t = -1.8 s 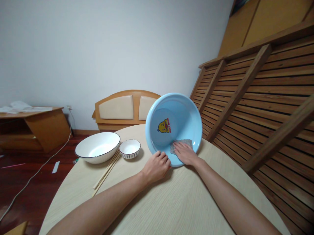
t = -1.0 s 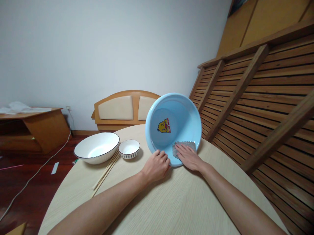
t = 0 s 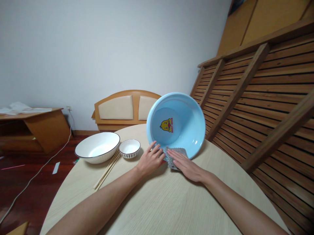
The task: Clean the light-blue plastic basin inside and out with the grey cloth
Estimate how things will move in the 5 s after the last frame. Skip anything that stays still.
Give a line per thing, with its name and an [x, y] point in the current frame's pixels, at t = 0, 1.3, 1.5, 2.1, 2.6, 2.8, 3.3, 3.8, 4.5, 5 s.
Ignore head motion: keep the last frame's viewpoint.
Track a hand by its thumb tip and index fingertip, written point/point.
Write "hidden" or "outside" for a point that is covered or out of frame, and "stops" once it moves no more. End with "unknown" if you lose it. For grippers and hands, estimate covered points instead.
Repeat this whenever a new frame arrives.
light-blue plastic basin: [176, 127] [168, 127] [169, 126] [168, 126] [168, 126] [168, 127] [171, 128] stops
grey cloth: [175, 157] [177, 153] [177, 154] [178, 154] [182, 153] [183, 154] [175, 157] [176, 153] [168, 148] [175, 146]
right hand: [173, 161]/[167, 152] [180, 161]/[169, 151] [180, 163]/[169, 153] [181, 162]/[170, 154] [184, 162]/[173, 154] [187, 161]/[176, 153] [172, 161]/[167, 151] [170, 156]/[166, 150] [162, 151]/[157, 148] [166, 150]/[163, 147]

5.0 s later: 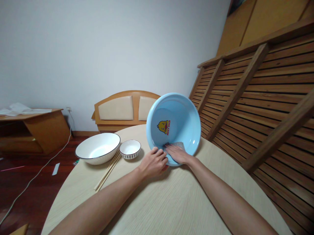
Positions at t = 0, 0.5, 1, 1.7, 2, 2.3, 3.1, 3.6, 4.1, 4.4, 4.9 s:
grey cloth: [176, 146] [178, 147] [183, 149] [175, 158] [173, 157] [181, 152] [184, 152] [181, 156] [179, 157] [186, 152] [186, 151]
left hand: [168, 165]/[164, 161] [168, 165]/[164, 161] [168, 166]/[163, 160] [165, 165]/[159, 160] [165, 164]/[158, 158] [163, 161]/[160, 155] [167, 162]/[165, 157] [167, 163]/[164, 158] [167, 164]/[164, 159] stops
right hand: [167, 151]/[164, 148] [169, 150]/[167, 147] [175, 152]/[172, 147] [173, 169]/[166, 155] [173, 167]/[165, 155] [185, 162]/[173, 150] [188, 162]/[174, 154] [185, 163]/[172, 156] [182, 165]/[169, 156] [186, 159]/[176, 149] [179, 158]/[176, 147]

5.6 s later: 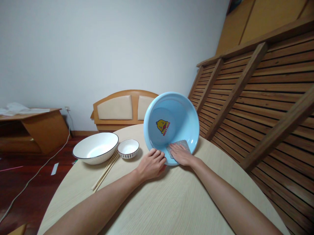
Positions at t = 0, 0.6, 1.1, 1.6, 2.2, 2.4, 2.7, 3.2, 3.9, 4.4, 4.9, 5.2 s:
grey cloth: [179, 147] [173, 145] [174, 143] [173, 148] [178, 148] [174, 151] [177, 151] [176, 155] stops
right hand: [170, 151]/[166, 146] [166, 148]/[164, 144] [169, 148]/[166, 144] [170, 150]/[166, 145] [174, 154]/[170, 147] [171, 156]/[166, 149] [173, 157]/[168, 149] [173, 160]/[168, 151] [175, 158]/[169, 149] [175, 159]/[169, 151] [174, 158]/[168, 150] [174, 157]/[168, 150]

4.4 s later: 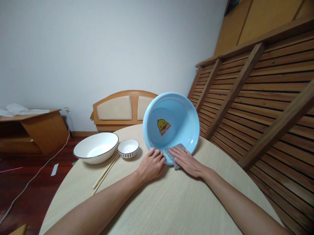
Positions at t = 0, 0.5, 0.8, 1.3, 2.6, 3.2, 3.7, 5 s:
grey cloth: [176, 154] [175, 154] [175, 153] [170, 148] [174, 154] [181, 151] [174, 153] [173, 156]
right hand: [174, 158]/[168, 150] [174, 157]/[168, 150] [173, 156]/[167, 149] [167, 150]/[162, 146] [172, 156]/[167, 150] [177, 157]/[174, 148] [173, 158]/[168, 150] [172, 164]/[166, 151]

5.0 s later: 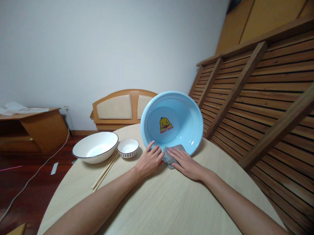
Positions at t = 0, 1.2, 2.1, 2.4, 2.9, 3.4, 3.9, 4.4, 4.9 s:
grey cloth: [174, 156] [175, 152] [174, 152] [180, 150] [176, 152] [172, 155] [175, 154] [175, 148] [162, 146]
right hand: [172, 164]/[167, 151] [176, 161]/[167, 151] [179, 161]/[167, 152] [184, 160]/[171, 151] [181, 162]/[169, 152] [177, 166]/[164, 152] [176, 162]/[167, 151] [171, 152]/[166, 146] [159, 149]/[153, 145]

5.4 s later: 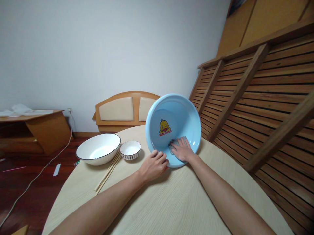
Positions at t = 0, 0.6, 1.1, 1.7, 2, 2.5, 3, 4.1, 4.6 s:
grey cloth: [177, 144] [169, 150] [168, 150] [180, 149] [173, 156] [179, 151] [176, 151] [172, 154] [175, 151]
right hand: [171, 148]/[171, 143] [169, 152]/[164, 148] [167, 153]/[162, 148] [176, 154]/[173, 147] [172, 159]/[166, 151] [175, 158]/[170, 150] [172, 156]/[167, 149] stops

